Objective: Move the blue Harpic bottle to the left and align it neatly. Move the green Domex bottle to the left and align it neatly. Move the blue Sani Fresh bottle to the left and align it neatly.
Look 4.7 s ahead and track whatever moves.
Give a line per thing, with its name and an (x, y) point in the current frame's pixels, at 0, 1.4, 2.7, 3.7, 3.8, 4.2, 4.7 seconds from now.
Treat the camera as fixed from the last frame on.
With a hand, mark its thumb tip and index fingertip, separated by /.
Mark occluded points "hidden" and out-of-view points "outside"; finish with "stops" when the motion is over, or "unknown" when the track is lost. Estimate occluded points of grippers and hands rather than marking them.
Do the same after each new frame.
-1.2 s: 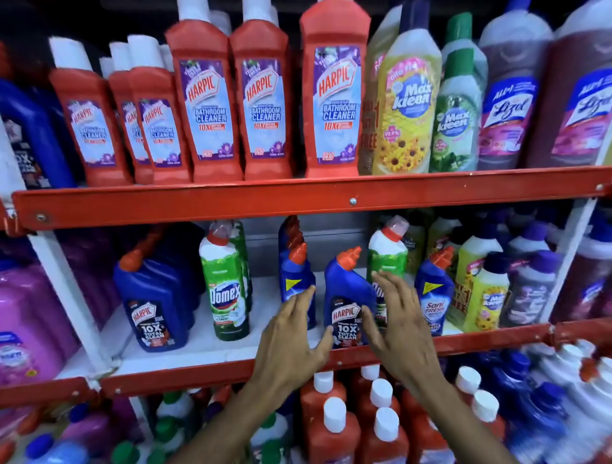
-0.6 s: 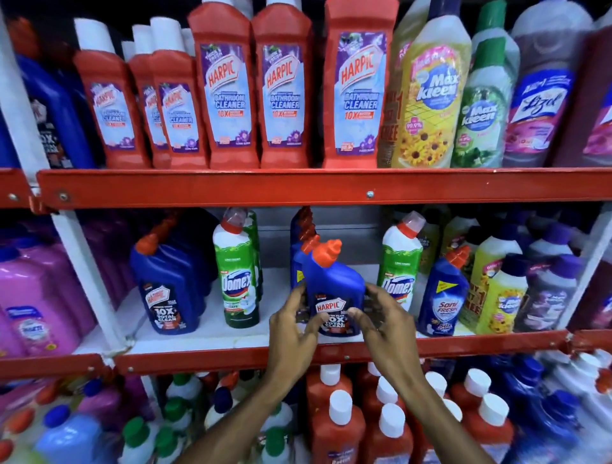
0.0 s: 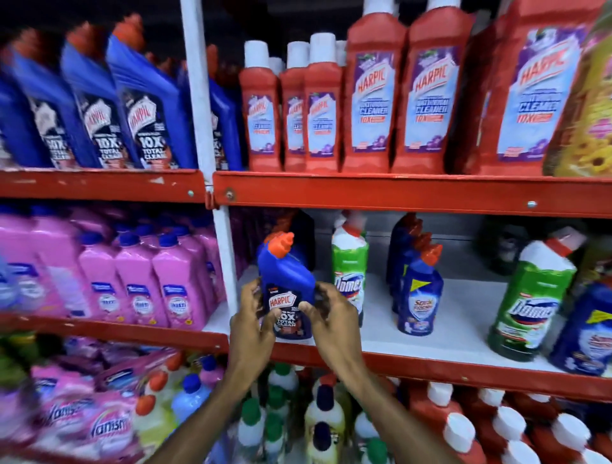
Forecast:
green Domex bottle: (533, 298) (533, 298) (350, 284) (352, 290) stops
blue Sani Fresh bottle: (588, 330) (588, 330) (588, 330) (588, 330) (588, 330) (590, 325) (474, 308)
left hand: (280, 308)/(268, 280) (505, 335)/(488, 294) (343, 317)/(340, 287) (522, 377)/(513, 314) (543, 371)/(533, 315) (579, 356)/(565, 328) (465, 329)/(459, 309)
right hand: (300, 303)/(307, 287) (546, 347)/(564, 318) (364, 315)/(365, 297) (581, 381)/(599, 329) (607, 383)/outside outside/(611, 338) (497, 338)/(492, 315)

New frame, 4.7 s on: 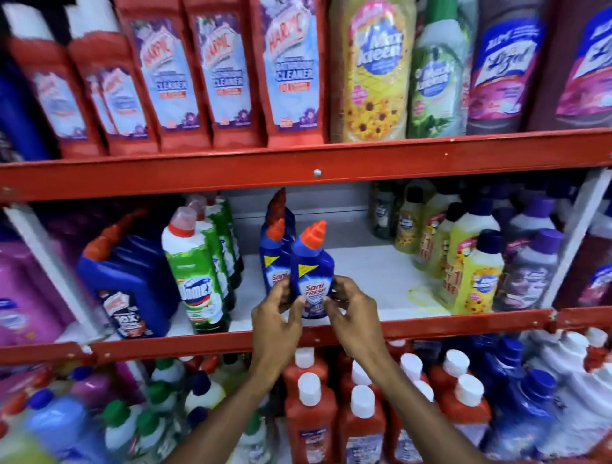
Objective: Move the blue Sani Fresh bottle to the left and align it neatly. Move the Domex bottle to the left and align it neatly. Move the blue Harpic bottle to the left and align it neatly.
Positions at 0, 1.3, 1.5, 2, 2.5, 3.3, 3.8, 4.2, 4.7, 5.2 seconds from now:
blue Sani Fresh bottle: (312, 275) (278, 284) stops
left hand: (302, 296)/(298, 278) (259, 285)/(267, 279) (260, 286)/(265, 279) (244, 297)/(247, 284) (172, 307)/(177, 294) (118, 325)/(122, 301) (103, 319)/(113, 297) (99, 321)/(107, 296) (98, 323)/(104, 293) (104, 322)/(101, 293)
right hand: (328, 300)/(325, 279) (294, 297)/(284, 283) (292, 296)/(286, 280) (305, 295)/(312, 270) (211, 308)/(222, 286) (202, 316)/(203, 303) (129, 320)/(151, 294) (134, 321)/(146, 294) (145, 319)/(149, 295) (144, 320)/(148, 295)

